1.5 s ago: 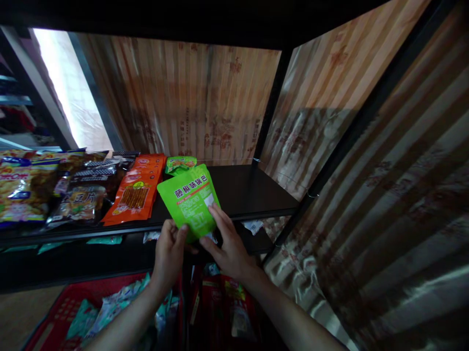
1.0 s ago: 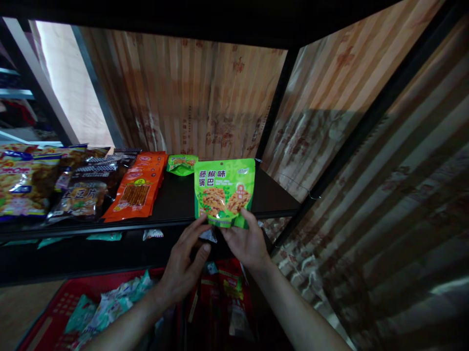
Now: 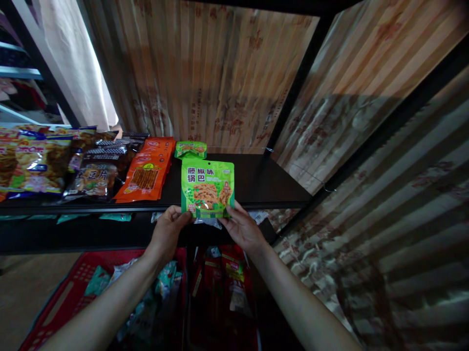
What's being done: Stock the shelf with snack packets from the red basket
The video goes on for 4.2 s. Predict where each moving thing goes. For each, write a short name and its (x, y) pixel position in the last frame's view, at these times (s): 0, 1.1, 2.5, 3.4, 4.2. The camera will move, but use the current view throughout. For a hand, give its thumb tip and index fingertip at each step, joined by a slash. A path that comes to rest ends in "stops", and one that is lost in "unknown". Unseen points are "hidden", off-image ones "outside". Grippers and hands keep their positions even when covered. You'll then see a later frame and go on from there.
green rice cracker snack pouch: (207, 189) (191, 204) (197, 213) (200, 206) (205, 195)
left hand: (194, 212)/(188, 214) (174, 197)/(174, 199) (180, 202)/(178, 203) (186, 210)/(185, 205) (196, 219)/(193, 206)
right hand: (226, 206)/(226, 196) (220, 211)/(215, 209) (224, 209)/(218, 210) (223, 209)/(218, 210) (227, 208)/(221, 206)

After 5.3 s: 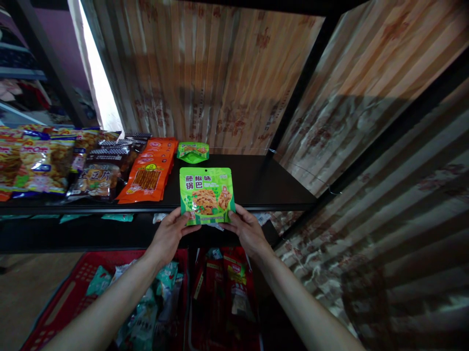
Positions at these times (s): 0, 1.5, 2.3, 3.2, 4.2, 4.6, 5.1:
green rice cracker snack pouch: (207, 196) (205, 196) (205, 163) (195, 158) stops
left hand: (193, 213)/(194, 211) (190, 209)/(187, 211) (183, 177)/(184, 177) (183, 167)/(182, 167) (181, 170)/(180, 170) (182, 170)/(181, 169) (181, 169)/(179, 164)
right hand: (229, 211)/(224, 203) (228, 208)/(225, 205) (220, 182)/(222, 179) (209, 168)/(206, 164) (209, 169)/(209, 163) (208, 167)/(212, 161) (213, 165)/(216, 158)

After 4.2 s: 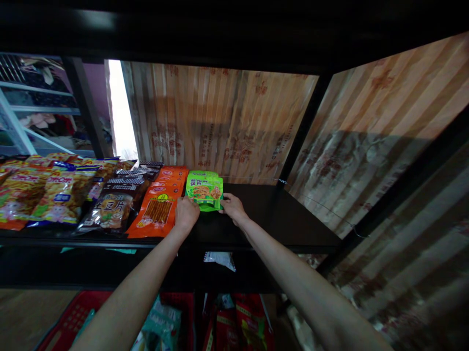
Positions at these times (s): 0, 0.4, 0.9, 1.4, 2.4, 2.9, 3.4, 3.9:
left hand: (192, 202)/(190, 201) (193, 202)/(192, 200) (192, 202)/(190, 195) (213, 201)/(203, 190) stops
right hand: (219, 201)/(219, 194) (219, 199)/(222, 192) (224, 197)/(226, 189) (194, 180)/(196, 175) (226, 175)/(223, 177) (226, 175)/(218, 180) (222, 175)/(216, 180) (202, 180)/(201, 177)

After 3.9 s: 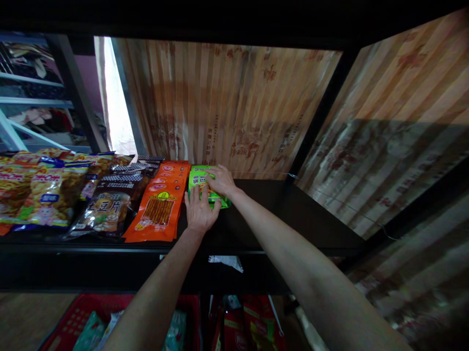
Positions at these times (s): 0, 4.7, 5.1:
green rice cracker snack pouch: hidden outside (216, 337)
left hand: (217, 200)/(206, 187) outside/(222, 350) (206, 327)/(207, 308)
right hand: (206, 176)/(205, 173) outside outside

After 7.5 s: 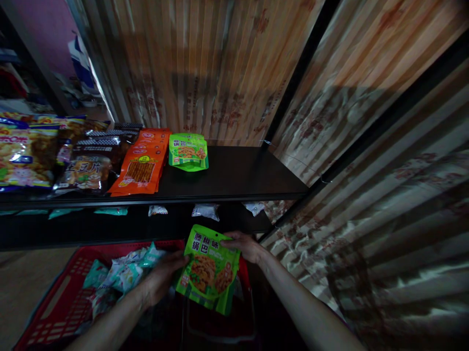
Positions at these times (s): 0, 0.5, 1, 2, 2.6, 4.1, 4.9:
green rice cracker snack pouch: (208, 268) (209, 255) (209, 248) (206, 246) (205, 246) (199, 237) (198, 239)
left hand: (191, 258)/(196, 256) (193, 250)/(194, 247) (191, 244)/(193, 241) (191, 241)/(190, 238) (190, 240)/(189, 238) (190, 253)/(187, 236) (190, 254)/(190, 243)
right hand: (221, 244)/(218, 245) (226, 235)/(222, 234) (225, 239)/(219, 236) (221, 242)/(216, 239) (220, 240)/(215, 236) (217, 254)/(211, 232) (216, 252)/(211, 234)

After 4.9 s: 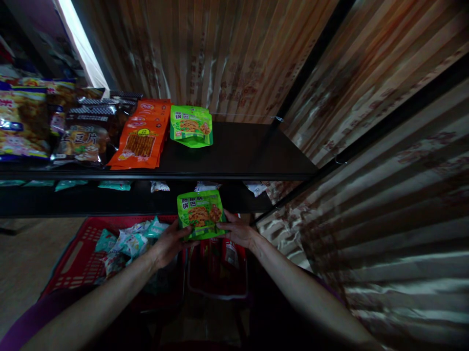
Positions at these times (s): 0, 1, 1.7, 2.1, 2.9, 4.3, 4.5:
green rice cracker snack pouch: (201, 214) (201, 213) (190, 224) (195, 227) (202, 218) (193, 222) (202, 229)
left hand: (192, 227)/(192, 218) (191, 232)/(191, 218) (193, 223)/(196, 219) (189, 224)/(193, 220) (191, 231)/(193, 226) (190, 232)/(192, 227) (204, 246)/(203, 229)
right hand: (218, 226)/(213, 210) (218, 229)/(212, 211) (196, 260)/(187, 237) (217, 217)/(212, 213) (220, 215)/(218, 214) (212, 233)/(210, 221) (209, 237)/(204, 223)

